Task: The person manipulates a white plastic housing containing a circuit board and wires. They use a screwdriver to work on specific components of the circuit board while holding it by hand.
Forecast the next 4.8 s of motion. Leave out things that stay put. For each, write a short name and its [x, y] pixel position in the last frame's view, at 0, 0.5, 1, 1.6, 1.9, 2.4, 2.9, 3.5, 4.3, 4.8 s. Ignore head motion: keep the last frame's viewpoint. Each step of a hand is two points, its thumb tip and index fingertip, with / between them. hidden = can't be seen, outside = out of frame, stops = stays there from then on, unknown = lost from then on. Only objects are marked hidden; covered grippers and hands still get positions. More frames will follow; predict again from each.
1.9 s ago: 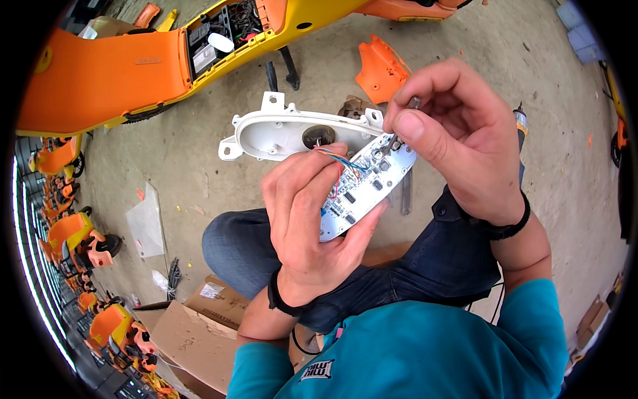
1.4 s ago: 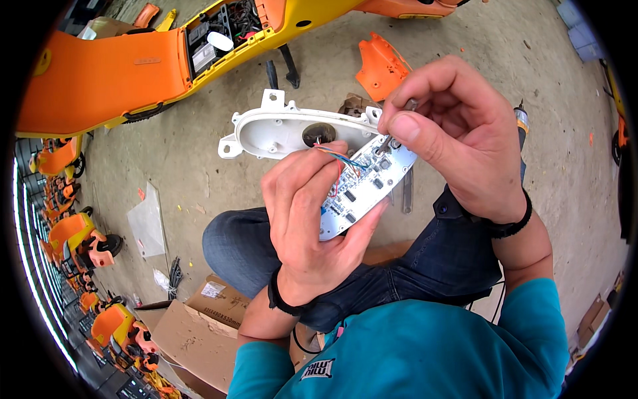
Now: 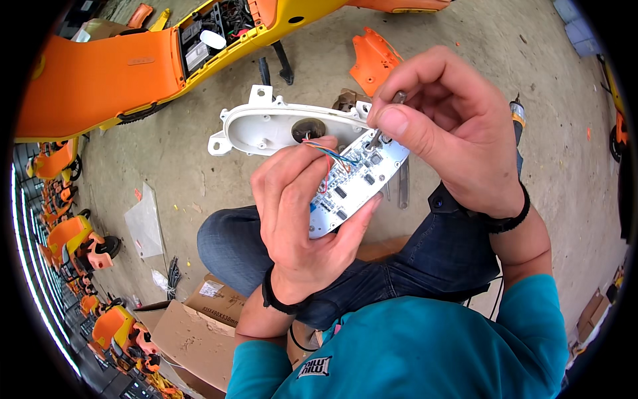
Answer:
metal screwdriver bit: [384, 123] [382, 124] [381, 127] [407, 93] [404, 97] [401, 103] [401, 104] [400, 106] hidden hidden
right hand: [381, 124]/[382, 95] [380, 124]/[380, 98] [380, 128]/[381, 101] [404, 88]/[401, 65] [402, 93]/[399, 68] [397, 100]/[395, 75] [395, 104]/[394, 78] [393, 107]/[392, 81] unknown

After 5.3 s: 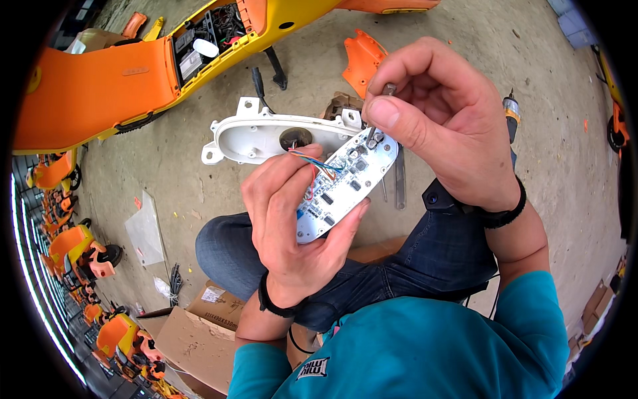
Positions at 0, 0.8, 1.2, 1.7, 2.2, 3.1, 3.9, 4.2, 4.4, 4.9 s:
white circuit board with wires: [343, 185] [343, 185] [342, 184] [336, 183] [341, 183] [322, 161] [335, 173] [336, 173] [335, 171] [329, 173]
white plastic housing: [280, 138] [281, 136] [280, 136] [274, 136] [284, 125] [284, 123] [275, 120] [267, 119] [265, 119] [260, 121]
metal screwdriver bit: hidden hidden [399, 95] [408, 135] [429, 153] [416, 120] [417, 59] [407, 98] [385, 128] [381, 149]
left hand: [356, 202]/[314, 168] [356, 202]/[313, 164] [354, 200]/[312, 166] [351, 200]/[308, 165] [353, 200]/[315, 164] [340, 189]/[307, 141] [346, 190]/[312, 151] [347, 192]/[309, 152] [347, 190]/[309, 150] [341, 190]/[299, 153]

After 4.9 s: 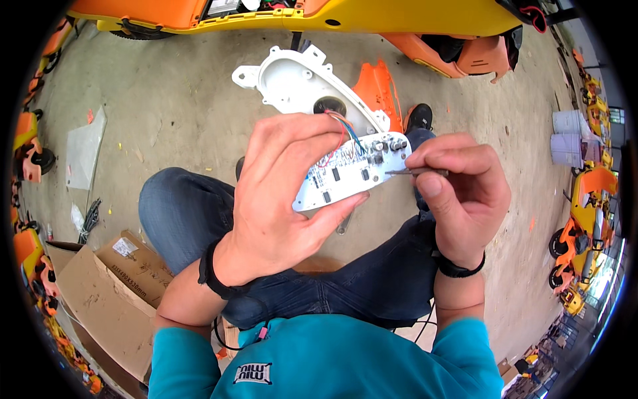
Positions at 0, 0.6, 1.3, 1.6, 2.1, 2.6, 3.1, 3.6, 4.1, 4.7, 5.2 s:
metal screwdriver bit: [418, 172] [406, 182] [403, 178] [406, 179] [365, 223] [366, 223] [354, 248] [354, 247] [354, 242] [371, 243] [461, 120]
left hand: [343, 192]/[340, 140] [347, 196]/[341, 145] [351, 195]/[344, 140] [352, 196]/[346, 141] [355, 193]/[344, 136] [355, 191]/[341, 134] [356, 188]/[342, 136] [358, 191]/[343, 137] [352, 188]/[342, 137] [353, 196]/[345, 137] [356, 197]/[345, 136]
right hand: [413, 183]/[430, 160] [399, 198]/[417, 174] [399, 197]/[419, 173] [403, 198]/[422, 174] [359, 238]/[375, 228] [366, 230]/[377, 228] [369, 243]/[332, 197] [369, 242]/[332, 214] [368, 240]/[332, 208] [382, 241]/[373, 232] [474, 131]/[465, 113]

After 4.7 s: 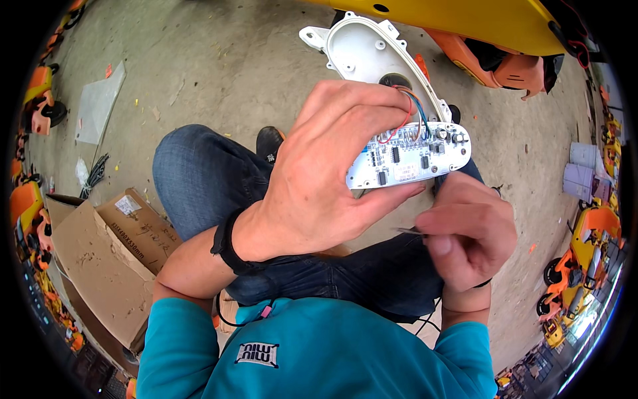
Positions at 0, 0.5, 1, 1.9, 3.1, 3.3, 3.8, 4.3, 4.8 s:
white plastic housing: [374, 60] [375, 62] [376, 61] [377, 60] [378, 71] [377, 72] [377, 76] [377, 73] [381, 68]
metal screwdriver bit: [417, 231] [509, 127] [498, 123] [491, 117] [483, 116] [477, 116] [474, 113] [474, 112] [481, 112]
left hand: [398, 181]/[410, 118] [401, 182]/[408, 116] [401, 182]/[410, 119] [402, 182]/[411, 119] [403, 188]/[407, 121] [404, 189]/[406, 123] [410, 193]/[404, 125] [410, 191]/[403, 123] [405, 191]/[406, 121]
right hand: [427, 231]/[424, 221] [519, 141]/[514, 122] [496, 146]/[494, 113] [484, 141]/[490, 106] [485, 140]/[485, 106] [476, 141]/[475, 106] [480, 157]/[477, 104] [464, 166]/[475, 106] [467, 162]/[480, 104]

